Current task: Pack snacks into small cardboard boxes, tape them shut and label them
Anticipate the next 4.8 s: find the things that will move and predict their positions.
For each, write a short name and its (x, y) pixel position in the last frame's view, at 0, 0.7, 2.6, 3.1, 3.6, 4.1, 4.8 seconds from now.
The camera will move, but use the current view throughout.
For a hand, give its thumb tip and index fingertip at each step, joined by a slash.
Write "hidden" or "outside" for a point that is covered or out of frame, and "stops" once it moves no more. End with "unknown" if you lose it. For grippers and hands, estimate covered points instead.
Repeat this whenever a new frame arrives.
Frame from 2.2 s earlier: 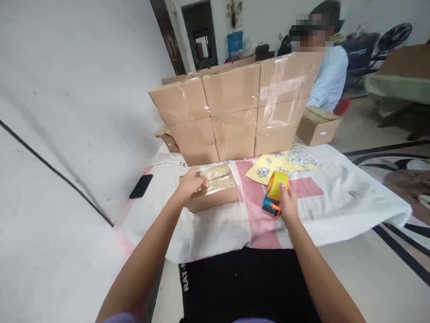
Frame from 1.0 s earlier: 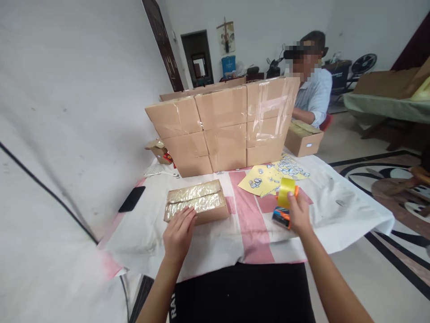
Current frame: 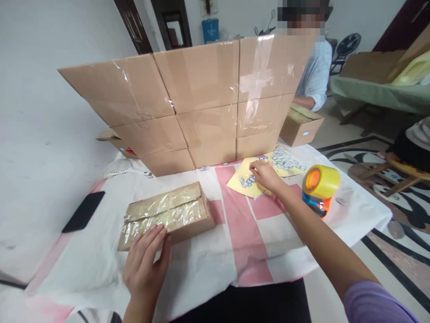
small cardboard box with tape-covered flaps: (166, 216) (166, 216) (158, 219) (169, 213) (168, 213) (172, 209) (175, 209)
left hand: (166, 236)/(167, 232) (168, 235)/(165, 227) (164, 240)/(151, 233) (172, 237)/(159, 226) (172, 230)/(164, 220) (173, 231)/(162, 236) (175, 233)/(167, 232)
right hand: (254, 169)/(249, 173) (253, 174)/(250, 171) (211, 207)/(207, 204) (211, 203)/(208, 207) (209, 205)/(207, 207) (209, 203)/(207, 207) (208, 202)/(206, 204)

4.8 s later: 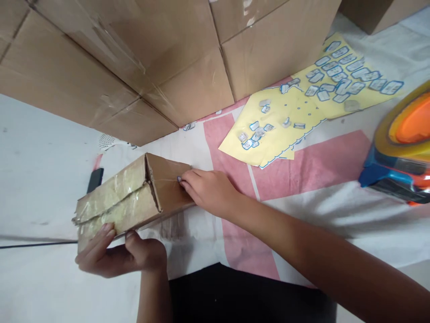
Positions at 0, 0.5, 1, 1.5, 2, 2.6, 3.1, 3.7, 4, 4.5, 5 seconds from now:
small cardboard box with tape-covered flaps: (131, 199) (132, 197) (134, 198) (123, 205) (119, 211) (114, 217) (115, 217) (120, 212) (119, 213) (117, 214) (115, 215)
small worn label sticker: (179, 179) (184, 174) (189, 169) (234, 123) (274, 116) (260, 123) hidden hidden hidden hidden hidden
right hand: (181, 182)/(184, 183) (187, 182)/(182, 180) (194, 172)/(192, 172) (237, 122)/(235, 129) (270, 116)/(266, 117) (256, 127)/(257, 121) (255, 136)/(256, 129) (254, 141)/(254, 136) (260, 134)/(256, 137) (255, 137)/(251, 142) (252, 129)/(254, 132)

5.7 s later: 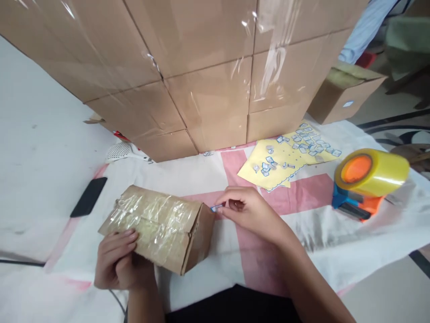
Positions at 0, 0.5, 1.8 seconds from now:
small cardboard box with tape-covered flaps: (160, 228) (158, 230) (154, 219)
small blue-edged white label sticker: (215, 208) hidden (200, 217)
right hand: (219, 207)/(216, 210) (211, 239)/(211, 243) (204, 242)/(199, 214)

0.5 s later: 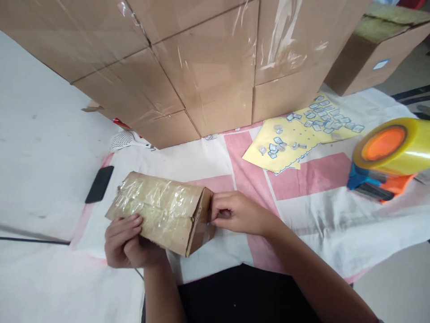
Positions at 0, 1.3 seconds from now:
small cardboard box with tape-covered flaps: (163, 214) (159, 203)
right hand: (216, 222)/(216, 226) (210, 225)/(203, 198)

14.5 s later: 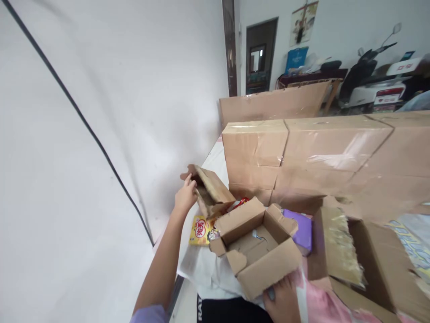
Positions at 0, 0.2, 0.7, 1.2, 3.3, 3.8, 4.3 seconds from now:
wide open cardboard box with notched flaps: (255, 247) (255, 244) (254, 241) (254, 242) (229, 231) (239, 240) (256, 268)
left hand: (194, 192)/(198, 187) (190, 188)/(193, 186) (189, 180)/(187, 177) (209, 192)/(205, 189) (206, 232)/(201, 222) (212, 237)/(208, 225) (227, 283)/(218, 289)

